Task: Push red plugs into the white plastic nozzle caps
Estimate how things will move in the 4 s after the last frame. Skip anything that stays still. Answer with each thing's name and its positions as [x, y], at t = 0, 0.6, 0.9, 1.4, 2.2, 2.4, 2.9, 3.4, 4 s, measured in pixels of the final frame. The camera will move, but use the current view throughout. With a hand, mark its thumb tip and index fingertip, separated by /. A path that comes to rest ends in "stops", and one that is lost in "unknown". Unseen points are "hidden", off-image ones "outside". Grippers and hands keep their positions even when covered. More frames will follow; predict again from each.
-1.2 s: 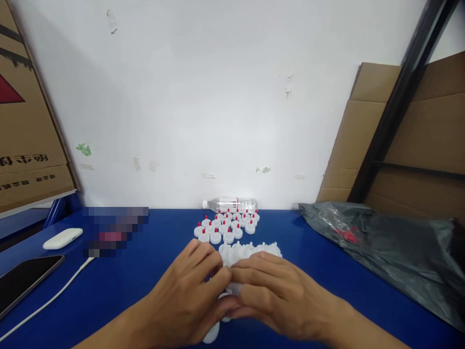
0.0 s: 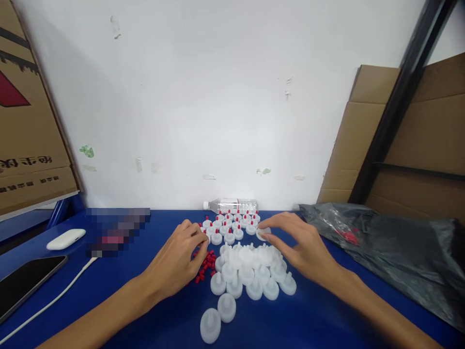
white plastic nozzle cap: [262, 234] [256, 245] [255, 247] stops
white nozzle cap with red plug: [254, 223] [254, 223] [254, 223] [254, 223] [254, 223] [254, 223] [259, 225] [269, 231] [240, 289]
left hand: [207, 241]/[209, 251] [207, 242]/[210, 251] [207, 242]/[211, 248] [207, 247]/[213, 252] [207, 251]/[210, 258] [207, 250]/[210, 257] [205, 247]/[210, 254] [208, 248]/[211, 255] [228, 283]/[222, 306]
right hand: [267, 236]/[260, 230] [258, 243]/[253, 239] [258, 244]/[254, 240] [275, 216]/[264, 220] [266, 227]/[254, 222] [265, 229]/[253, 224] [267, 228]/[256, 226] [263, 242]/[268, 236] [235, 308]/[245, 309]

